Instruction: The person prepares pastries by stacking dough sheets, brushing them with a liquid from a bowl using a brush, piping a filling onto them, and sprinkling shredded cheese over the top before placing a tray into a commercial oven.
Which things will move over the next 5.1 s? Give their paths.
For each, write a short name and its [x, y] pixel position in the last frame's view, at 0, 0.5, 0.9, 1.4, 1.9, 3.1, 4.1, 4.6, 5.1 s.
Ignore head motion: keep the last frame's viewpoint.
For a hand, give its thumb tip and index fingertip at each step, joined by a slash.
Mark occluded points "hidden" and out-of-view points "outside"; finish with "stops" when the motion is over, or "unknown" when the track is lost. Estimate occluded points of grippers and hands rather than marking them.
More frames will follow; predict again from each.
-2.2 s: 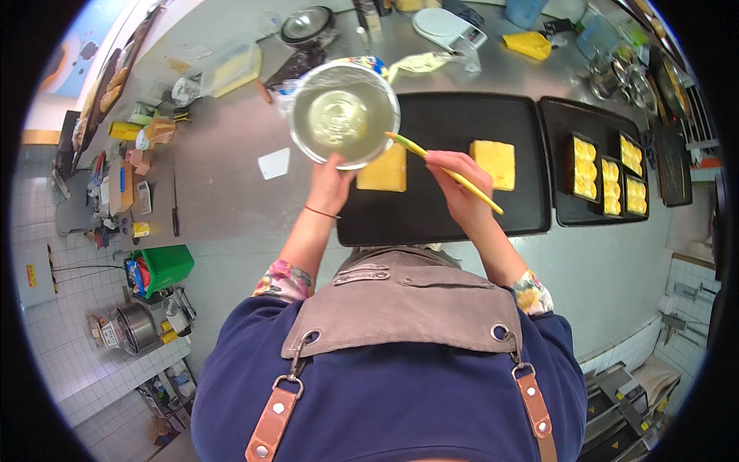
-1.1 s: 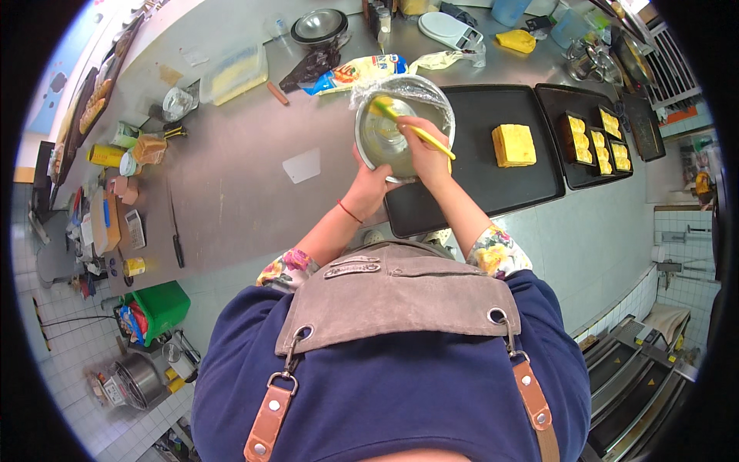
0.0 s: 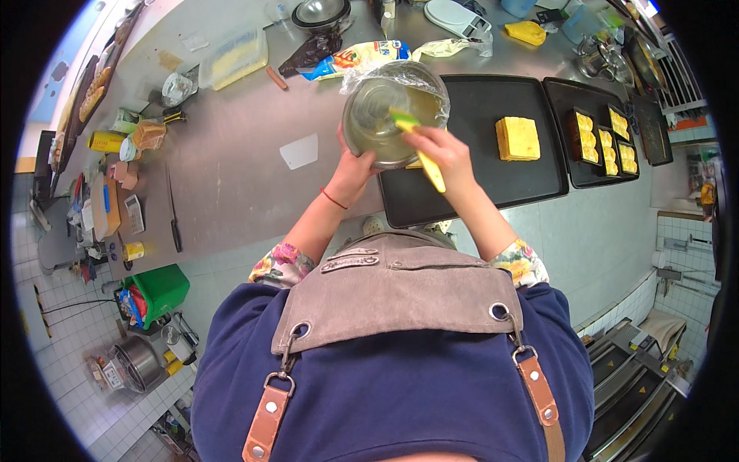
steel bowl with plastic wrap: [395, 114] [406, 117] [368, 113] [334, 114] [330, 116] [333, 118] [426, 108] [486, 127] [468, 93]
yellow and green pastry brush: [420, 148] [421, 131] [438, 130] [445, 176] [450, 184] [445, 141] [453, 137] [506, 141] [551, 178]
left hand: [377, 153]/[377, 128] [383, 158]/[354, 112] [356, 155]/[328, 128] [334, 153]/[323, 133] [330, 155]/[324, 137] [331, 157]/[321, 138] [404, 155]/[402, 128] [443, 163]/[427, 122] [445, 136]/[420, 108]
right hand: [423, 148]/[410, 134] [411, 128]/[407, 123] [449, 132]/[446, 125] [453, 179]/[443, 169] [459, 188]/[447, 177] [439, 136]/[439, 133] [448, 145]/[443, 128] [497, 139]/[492, 134] [528, 189]/[528, 179]

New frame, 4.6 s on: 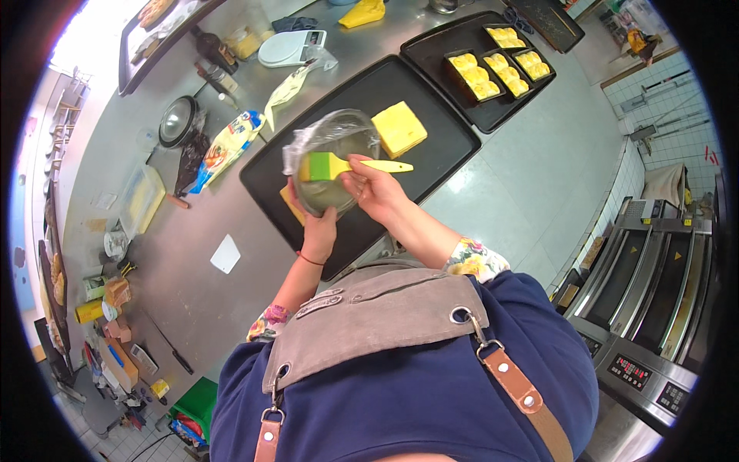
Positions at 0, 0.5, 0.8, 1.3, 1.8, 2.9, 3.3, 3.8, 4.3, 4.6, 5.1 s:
steel bowl with plastic wrap: [335, 162] [304, 140] [307, 137] [354, 145] [215, 258] [162, 243] stops
yellow and green pastry brush: [356, 166] [438, 158] [432, 157] [366, 163] [227, 245] [168, 235] stops
dark cleaning cloth: hidden hidden hidden hidden hidden [515, 15] [515, 15] [510, 19] [545, 16] [583, 65] [522, 235]
left hand: [330, 208]/[294, 182] [315, 186]/[282, 175] [322, 181]/[289, 174] [356, 184]/[342, 169] [242, 264]/[243, 255] [309, 156]/[312, 148] [512, 105]/[512, 98] [509, 22]/[500, 16] [552, 2]/[547, 2] [616, 75]/[613, 69] [546, 274]/[520, 257]
right hand: [358, 160]/[354, 156] [429, 176]/[422, 167] [430, 173]/[418, 168] [384, 159]/[353, 146] [391, 175]/[375, 166] [451, 265]/[452, 259] [530, 258]/[534, 246] [570, 191]/[573, 187] [592, 113]/[591, 106] [582, 70]/[570, 69] [506, 266]/[476, 253]

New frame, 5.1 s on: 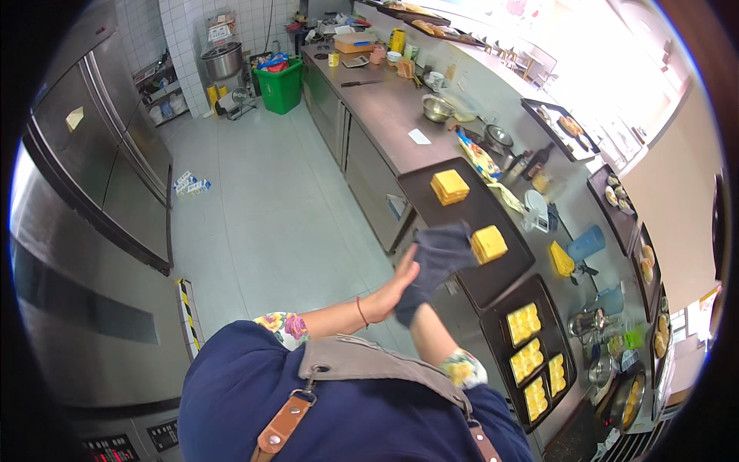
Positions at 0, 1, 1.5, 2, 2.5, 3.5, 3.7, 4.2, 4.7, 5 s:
dark cleaning cloth: [436, 263] [370, 128] [395, 131] [401, 99] [388, 89] [383, 77] [383, 76] [377, 125] [392, 110] [412, 100]
long black-handled knife: [360, 83] [360, 83] [360, 83] [377, 86] [355, 63] [328, 72] [329, 79] [347, 78] [368, 84] [373, 85]
left hand: [410, 260]/[420, 257] [376, 126]/[380, 137] [361, 101]/[361, 96] [359, 95]/[355, 94] [340, 76]/[337, 79] [315, 88]/[313, 91] [314, 92]/[312, 96] [325, 91]/[322, 94] [353, 91]/[349, 94] [358, 93]/[354, 96]
right hand: [399, 268]/[408, 259] [365, 133]/[363, 134] [379, 133]/[394, 139] [389, 104]/[401, 106] [380, 99]/[382, 97] [383, 82]/[392, 83] [383, 84]/[386, 82] [370, 142]/[375, 140] [383, 121]/[400, 127] [403, 111]/[417, 110]

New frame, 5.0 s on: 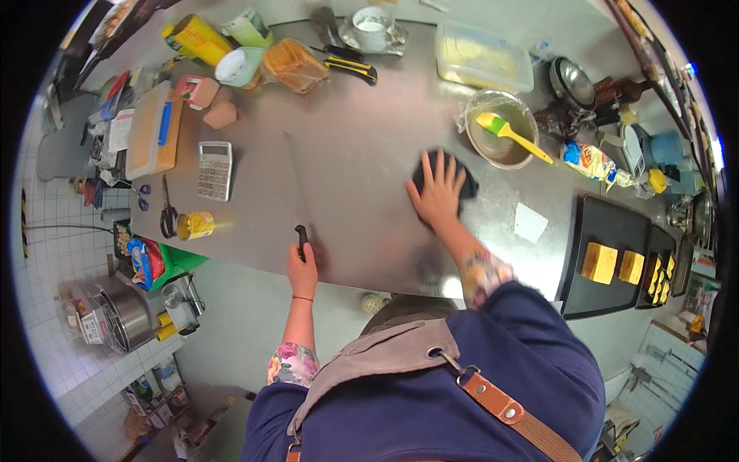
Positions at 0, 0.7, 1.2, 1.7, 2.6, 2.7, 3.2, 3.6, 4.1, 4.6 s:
dark cleaning cloth: [443, 181] [444, 275] [374, 279] [286, 224] [218, 243] [234, 249] [315, 188] [330, 188] stops
long black-handled knife: [297, 199] [286, 183] [289, 195] stops
small yellow can: [195, 225] [195, 225] [197, 226] [182, 141] [183, 147] [183, 147] [183, 147] [183, 147] [183, 147] hidden
left hand: [308, 244]/[306, 249] [300, 223]/[291, 219] [211, 231]/[186, 220] [194, 146]/[173, 137] [222, 226]/[239, 230] [238, 230]/[257, 235] [303, 145]/[331, 158] [497, 258]/[499, 252] [621, 254]/[623, 250] [607, 292]/[608, 283]
right hand: [412, 183]/[427, 153] [431, 299]/[422, 281] [378, 289]/[371, 275] [284, 236]/[289, 220] [219, 264]/[211, 248] [225, 278]/[220, 265] [390, 385]/[412, 383] [438, 408]/[449, 406] [521, 404]/[527, 402] [597, 360]/[598, 358]

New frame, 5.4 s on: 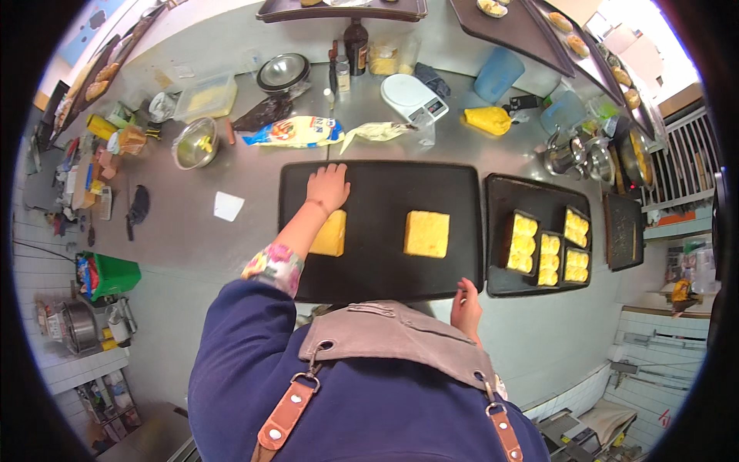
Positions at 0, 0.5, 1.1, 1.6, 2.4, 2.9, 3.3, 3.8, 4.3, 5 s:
clear piping bag of cream-colored sauce: [378, 132] [383, 133] [327, 138] [330, 212] [341, 216] [340, 240] [357, 231] [428, 231] [450, 240] [470, 258]
left hand: [347, 185]/[342, 171] [390, 133]/[388, 125] [367, 160]/[363, 152] [379, 243]/[372, 238] [385, 254]/[378, 243] [394, 265]/[387, 253] [406, 267]/[403, 251] [453, 286]/[460, 272] [482, 295]/[491, 277] [495, 305]/[502, 294]
right hand: [460, 292]/[464, 281] [465, 235]/[470, 221] [319, 175]/[317, 155] [304, 193]/[315, 210] [325, 189]/[326, 210] [318, 227]/[323, 238] [337, 216]/[343, 221] [417, 196]/[411, 213] [468, 199]/[456, 222] [484, 212]/[472, 233]

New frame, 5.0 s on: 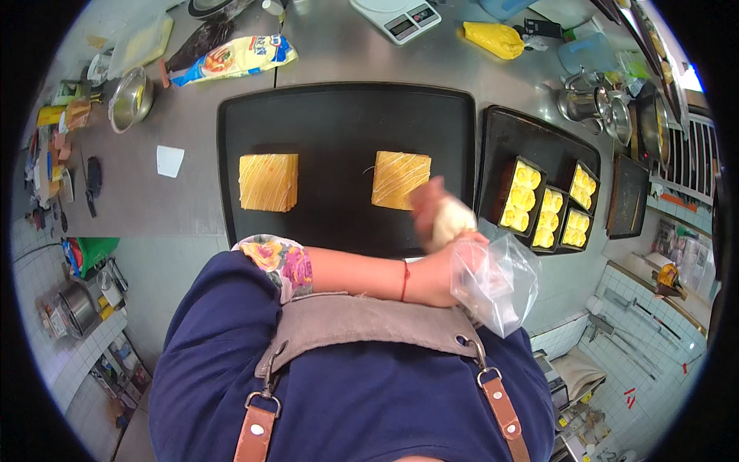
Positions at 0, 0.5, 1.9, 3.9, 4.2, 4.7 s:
clear piping bag of cream-colored sauce: [457, 226] [473, 234] [413, 222] [253, 172] [246, 167] [264, 201]
left hand: [481, 295]/[493, 282] [491, 303]/[501, 293] [408, 304]/[427, 289] [252, 252]/[258, 240] [256, 249]/[255, 235] [249, 249]/[252, 231]
right hand: [484, 159]/[464, 184] [499, 176]/[478, 198] [433, 195]/[413, 203] [253, 119]/[268, 146] [245, 124]/[259, 150] [271, 159]/[281, 189]

